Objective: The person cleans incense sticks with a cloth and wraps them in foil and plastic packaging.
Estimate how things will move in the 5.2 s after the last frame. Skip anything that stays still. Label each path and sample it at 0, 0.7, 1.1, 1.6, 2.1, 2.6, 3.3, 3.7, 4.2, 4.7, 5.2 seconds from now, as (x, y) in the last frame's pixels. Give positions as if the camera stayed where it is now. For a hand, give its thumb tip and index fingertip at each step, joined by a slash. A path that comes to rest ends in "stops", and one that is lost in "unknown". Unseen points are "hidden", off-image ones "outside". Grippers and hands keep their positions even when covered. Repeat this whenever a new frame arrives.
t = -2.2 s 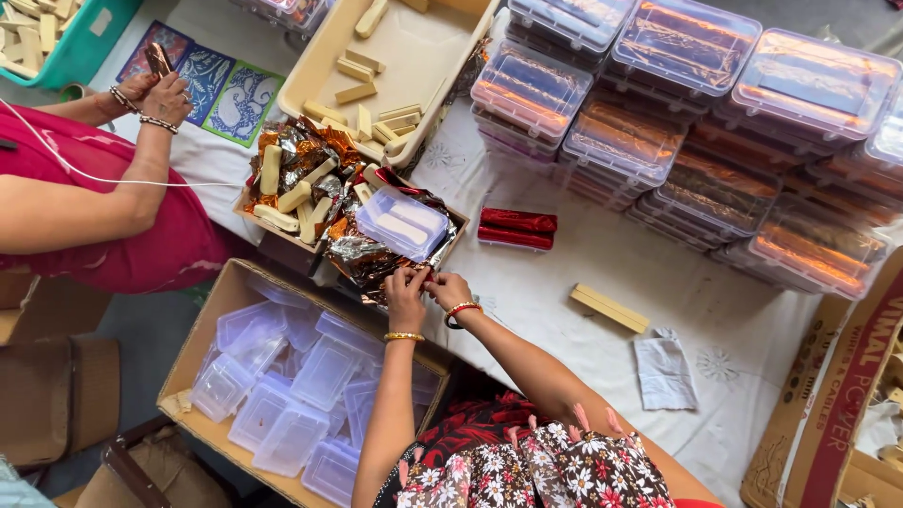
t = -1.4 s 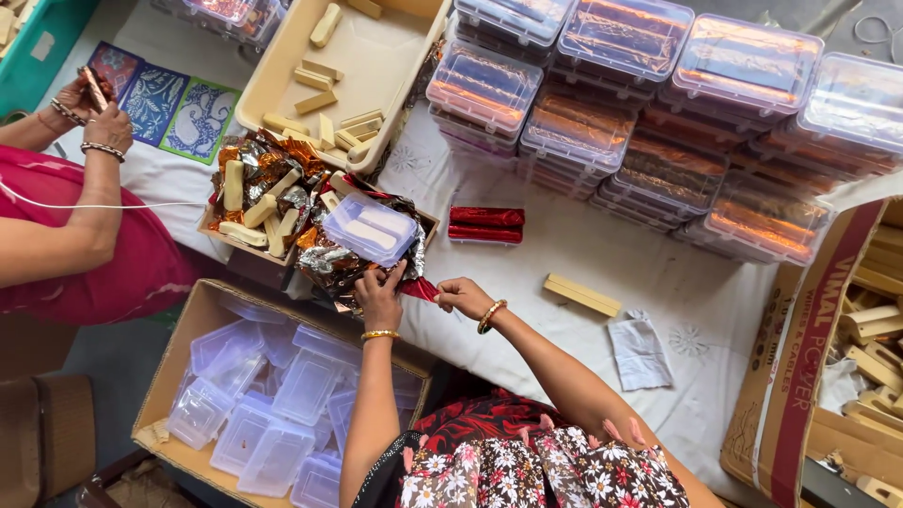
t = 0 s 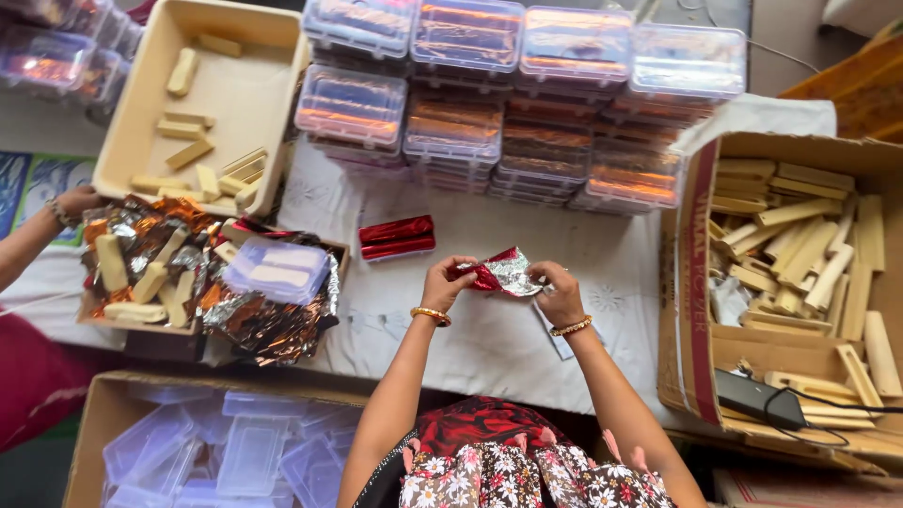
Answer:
red and silver foil sheet: (502, 274) (486, 258) (533, 265) (497, 261) (490, 260) (485, 276) stops
wooden incense holder: (501, 286) (501, 286) (567, 295) (548, 254) (488, 277) (485, 282) (487, 281) (488, 280) (486, 286) (489, 313) (488, 323)
left hand: (476, 274)/(475, 259) (459, 285)/(465, 281) (497, 296)/(495, 291) (509, 307)/(499, 306) (486, 315)/(488, 285) (459, 326)/(463, 325) (489, 338)/(492, 322) (503, 350)/(498, 344) (507, 367)/(510, 327) (495, 360)/(509, 333) (458, 288)/(454, 283)
right hand: (540, 286)/(532, 277) (516, 302)/(518, 262) (570, 302)/(580, 251) (552, 283)/(569, 256) (508, 291)/(505, 270) (508, 293)/(503, 272) (511, 291)/(504, 271) (512, 291)/(505, 271) (509, 295)/(502, 274) (519, 318)/(504, 302) (518, 327)/(505, 307)

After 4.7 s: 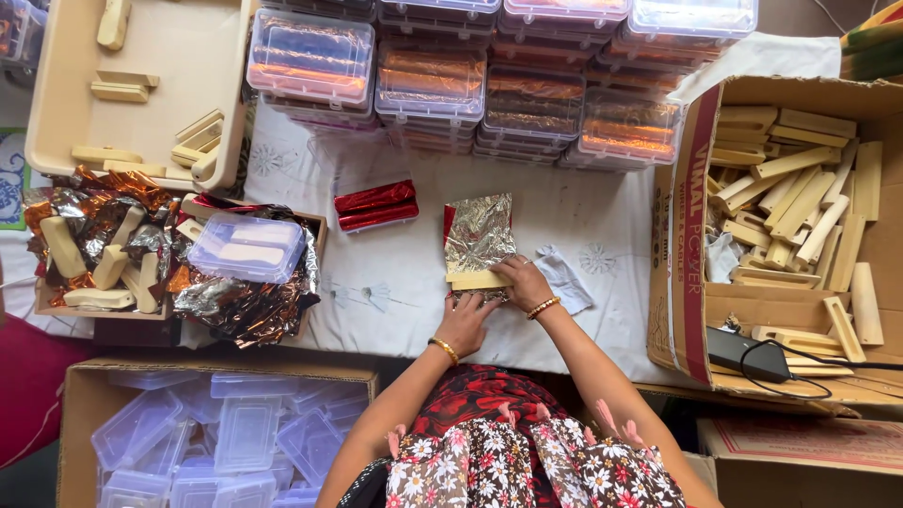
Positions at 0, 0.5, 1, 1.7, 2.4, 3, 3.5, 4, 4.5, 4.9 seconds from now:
left hand: (485, 328)/(498, 300) (443, 254)/(439, 249) (453, 289)/(446, 269) (451, 315)/(455, 284) (458, 300)/(460, 294) (460, 284)/(456, 270) (458, 279)/(453, 279) (467, 293)/(471, 281) (453, 280)/(469, 265) (460, 282)/(464, 262)
right hand: (508, 285)/(492, 269) (508, 293)/(493, 274) (514, 300)/(508, 271) (512, 312)/(510, 276) (515, 298)/(514, 296) (511, 284)/(515, 278) (513, 281)/(521, 275) (512, 285)/(504, 277) (503, 280)/(505, 261) (503, 282)/(511, 261)

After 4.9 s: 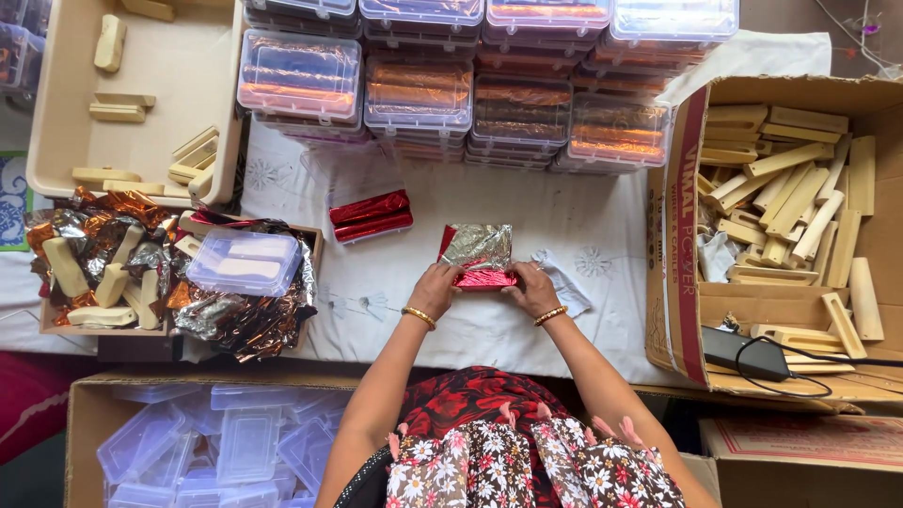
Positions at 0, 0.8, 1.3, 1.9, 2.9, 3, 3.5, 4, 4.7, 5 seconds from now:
red and silver foil sheet: (477, 257) (473, 254) (478, 252) (474, 252) (477, 255) (476, 257) (481, 263) (477, 265) (406, 225) (364, 194)
left hand: (458, 289)/(462, 270) (456, 272)/(445, 236) (452, 269)/(465, 259) (456, 259)/(456, 244) (440, 244)/(446, 224) (439, 248)/(452, 233) (458, 270)/(462, 260) (452, 269)/(456, 265) (379, 238)/(386, 227) (334, 207)/(339, 194)
right hand: (501, 289)/(508, 267) (498, 283)/(483, 271) (498, 274)/(485, 260) (492, 281)/(492, 252) (500, 277)/(493, 254) (503, 276)/(493, 253) (502, 276)/(498, 236) (494, 276)/(496, 264) (436, 225)/(429, 217) (394, 193)/(384, 183)

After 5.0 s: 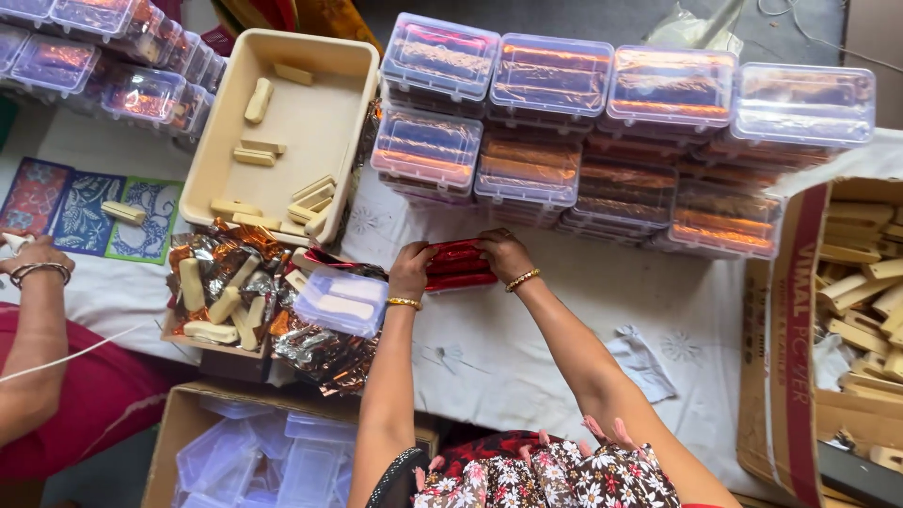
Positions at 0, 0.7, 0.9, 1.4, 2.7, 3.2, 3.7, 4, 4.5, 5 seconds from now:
clear plastic box with red rolls: (457, 267) (457, 267) (457, 267) (457, 267) (454, 265) (454, 267) (537, 197) (522, 162) (530, 158) (530, 158)
left hand: (426, 259)/(434, 248) (432, 253)/(436, 248) (433, 249)/(433, 241) (420, 225)/(397, 211) (447, 291)/(455, 275) (452, 278)/(420, 250) (513, 219)/(479, 165) (501, 203)/(494, 162) (516, 318)/(521, 281) (514, 383)/(535, 343)
right hand: (483, 253)/(476, 243) (477, 248)/(476, 240) (479, 252)/(477, 244) (512, 255)/(517, 233) (480, 286)/(469, 264) (491, 305)/(486, 266) (580, 248)/(592, 220) (565, 214)/(568, 181) (627, 324)/(629, 297) (874, 339)/(886, 331)

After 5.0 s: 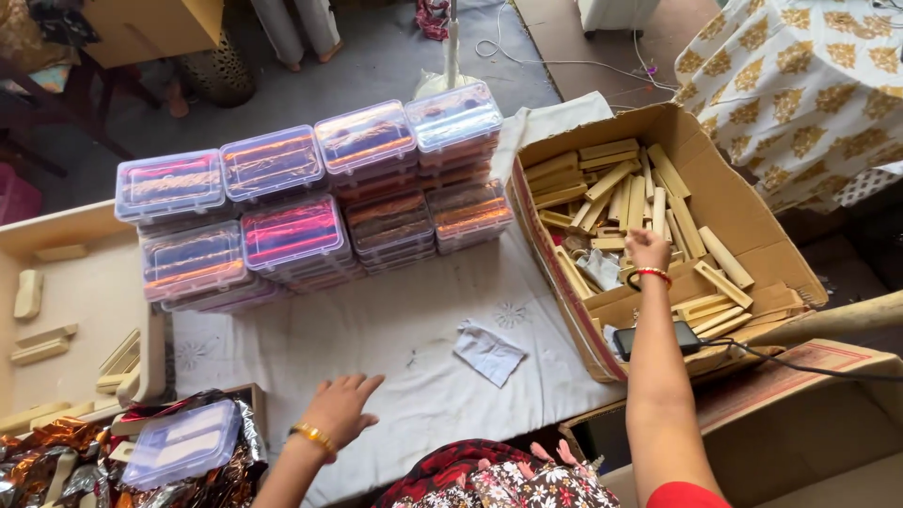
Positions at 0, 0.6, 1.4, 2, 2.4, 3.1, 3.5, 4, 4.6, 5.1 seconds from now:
small white cloth: (490, 353) (490, 353) (490, 353) (490, 353) (490, 353) (483, 300) (417, 343) (404, 314) (384, 377) (427, 356)
wooden incense holder: hidden hidden hidden (435, 269) (425, 323) (424, 331) (425, 371) (416, 357) (417, 344) (425, 340)
wooden incense holder: hidden hidden hidden (449, 312) (407, 350) (389, 357) stops
left hand: (375, 420)/(380, 374) (425, 432)/(419, 382) (439, 417)/(431, 376) (441, 341)/(437, 318) (402, 358)/(394, 345) (457, 396)/(449, 362) (449, 431)/(442, 393) (440, 423)/(435, 387) (435, 418)/(419, 381) (436, 376)/(425, 356)
right hand: (627, 236)/(631, 227) (578, 207)/(610, 179) (595, 207)/(603, 194) (459, 320)/(451, 309) (440, 352)/(435, 333) (491, 317)/(473, 303) (430, 353)/(410, 338) (424, 329)/(402, 312) (412, 372)/(382, 374) (447, 369)/(430, 345)

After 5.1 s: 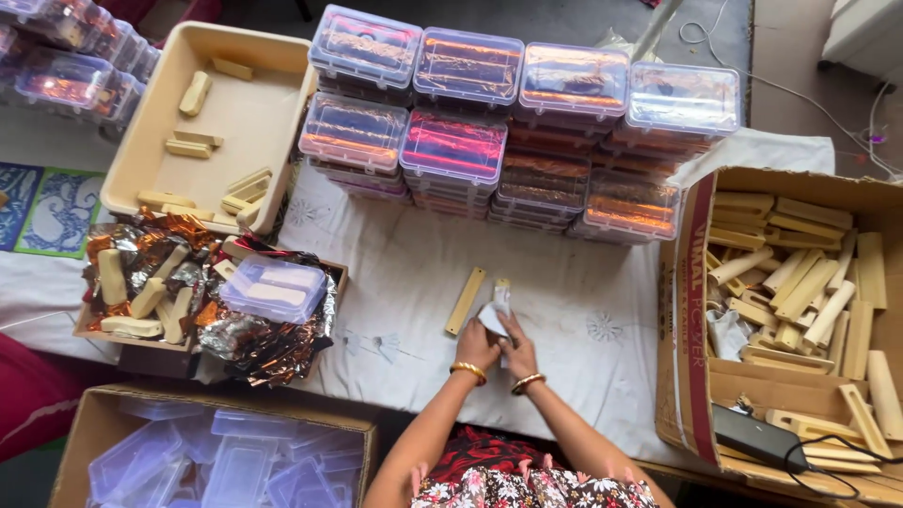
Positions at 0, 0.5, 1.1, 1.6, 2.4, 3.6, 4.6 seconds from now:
small white cloth: (495, 315) (517, 256) (488, 285) (492, 273) (491, 299) (497, 262) (483, 305)
wooden incense holder: (501, 299) (513, 304) (458, 299) (479, 282) (525, 294) stops
wooden incense holder: (464, 301) (464, 301) (464, 301) (464, 301) (499, 282) (483, 272) (452, 281)
left hand: (495, 337)/(493, 314) (516, 332)/(514, 312) (445, 282)/(437, 272) (485, 297)/(490, 291) (499, 316)/(501, 304) (481, 286)/(477, 263) (452, 273)/(429, 250)
right hand: (509, 336)/(503, 306) (521, 265)/(513, 262) (500, 302)/(495, 285) (492, 299)/(497, 279) (496, 315)/(493, 297) (487, 288)/(498, 257) (481, 327)/(482, 307)

